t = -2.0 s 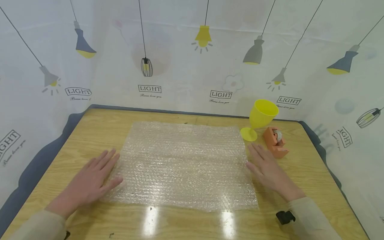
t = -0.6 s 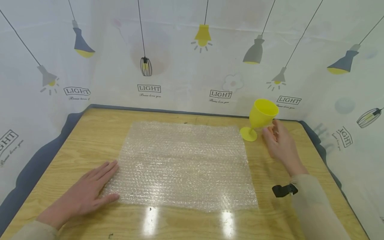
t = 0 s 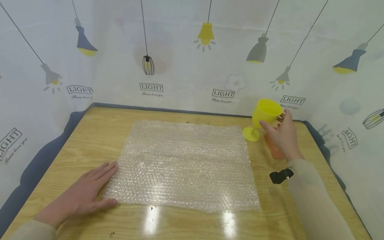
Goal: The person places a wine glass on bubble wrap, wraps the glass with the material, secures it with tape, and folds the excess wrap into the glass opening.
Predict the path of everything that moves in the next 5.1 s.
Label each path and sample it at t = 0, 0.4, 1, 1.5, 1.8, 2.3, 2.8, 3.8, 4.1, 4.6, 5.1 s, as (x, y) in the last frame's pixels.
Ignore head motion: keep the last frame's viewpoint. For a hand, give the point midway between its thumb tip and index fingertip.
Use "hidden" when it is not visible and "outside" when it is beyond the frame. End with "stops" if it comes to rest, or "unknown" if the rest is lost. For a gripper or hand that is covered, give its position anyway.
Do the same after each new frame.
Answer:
yellow plastic wine glass: (263, 118) (263, 117) (266, 118) (272, 116) (270, 115) (264, 117) (254, 121) (232, 126) (228, 129) (217, 131) (207, 134)
right hand: (269, 114) (266, 113) (268, 113) (274, 111) (272, 111) (266, 113) (256, 115) (234, 121) (229, 123) (219, 126) (208, 129)

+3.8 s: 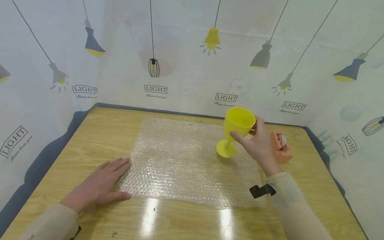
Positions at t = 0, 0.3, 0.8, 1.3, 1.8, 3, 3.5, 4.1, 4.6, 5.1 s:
yellow plastic wine glass: (236, 129) (232, 132) (221, 134) (211, 136) (204, 139) (181, 145) (173, 148) (162, 152) (156, 153) (150, 154)
right hand: (238, 124) (233, 126) (223, 129) (213, 132) (205, 135) (183, 140) (175, 142) (166, 144) (161, 143) (157, 141)

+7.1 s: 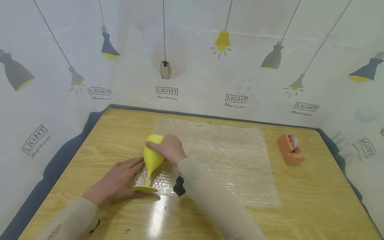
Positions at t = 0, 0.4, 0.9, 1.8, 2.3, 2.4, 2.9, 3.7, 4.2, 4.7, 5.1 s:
yellow plastic wine glass: (152, 160) (153, 160) (154, 161) (155, 161) (158, 161) (158, 160) (160, 161) (166, 160) (170, 161) (173, 161) (175, 161)
left hand: (148, 174) (147, 175) (140, 162) (146, 148) (147, 146) (148, 146) (151, 146) (157, 144) (163, 144) (168, 146) (171, 146)
right hand: (156, 144) (157, 145) (158, 145) (159, 146) (163, 144) (164, 145) (168, 146) (176, 146) (182, 147) (185, 148) (187, 148)

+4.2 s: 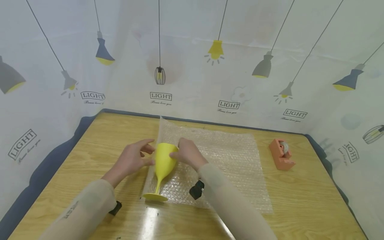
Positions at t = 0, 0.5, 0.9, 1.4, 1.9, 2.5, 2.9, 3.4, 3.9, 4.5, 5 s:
yellow plastic wine glass: (164, 165) (167, 166) (169, 166) (172, 166) (174, 167) (174, 167) (175, 167) (179, 168) (181, 168) (183, 168) (186, 169)
clear bubble wrap sheet: (204, 165) (205, 165) (206, 165) (207, 165) (207, 166) (208, 166) (209, 166) (210, 166) (212, 167) stops
left hand: (157, 149) (161, 150) (165, 150) (170, 151) unknown
right hand: (176, 151) (179, 152) (181, 153) (184, 155) (185, 159) (184, 157) (186, 159) (188, 161) (189, 159) (191, 158) (195, 158)

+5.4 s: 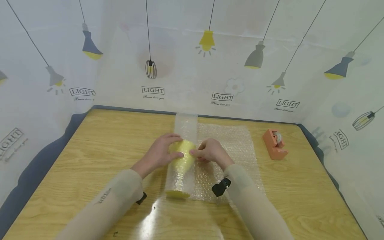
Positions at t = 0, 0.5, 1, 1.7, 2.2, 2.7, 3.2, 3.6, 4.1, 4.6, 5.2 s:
yellow plastic wine glass: (184, 163) (187, 163) (189, 164) (191, 164) (193, 165) (194, 164) (195, 164) stops
left hand: (184, 145) (190, 147) (194, 147) (198, 147) (201, 148) (201, 149) (192, 147) (193, 149) stops
right hand: (194, 152) (200, 150) (202, 150) (198, 153) (197, 153) (198, 153) (202, 153) (208, 154) stops

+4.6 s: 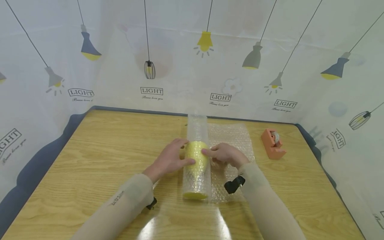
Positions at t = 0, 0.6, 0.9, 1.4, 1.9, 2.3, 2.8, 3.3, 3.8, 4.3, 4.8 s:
yellow plastic wine glass: (197, 164) (197, 164) (198, 164) (199, 164) (202, 164) (203, 164) (204, 165) (207, 165) (208, 165) stops
left hand: (193, 150) (193, 150) (195, 149) (198, 149) (201, 149) (203, 149) (205, 150) (210, 150) (212, 151) (215, 151) (217, 152)
right hand: (205, 155) (204, 155) (204, 153) (204, 153) (207, 155) (207, 156) (212, 155) (216, 152) (217, 155) stops

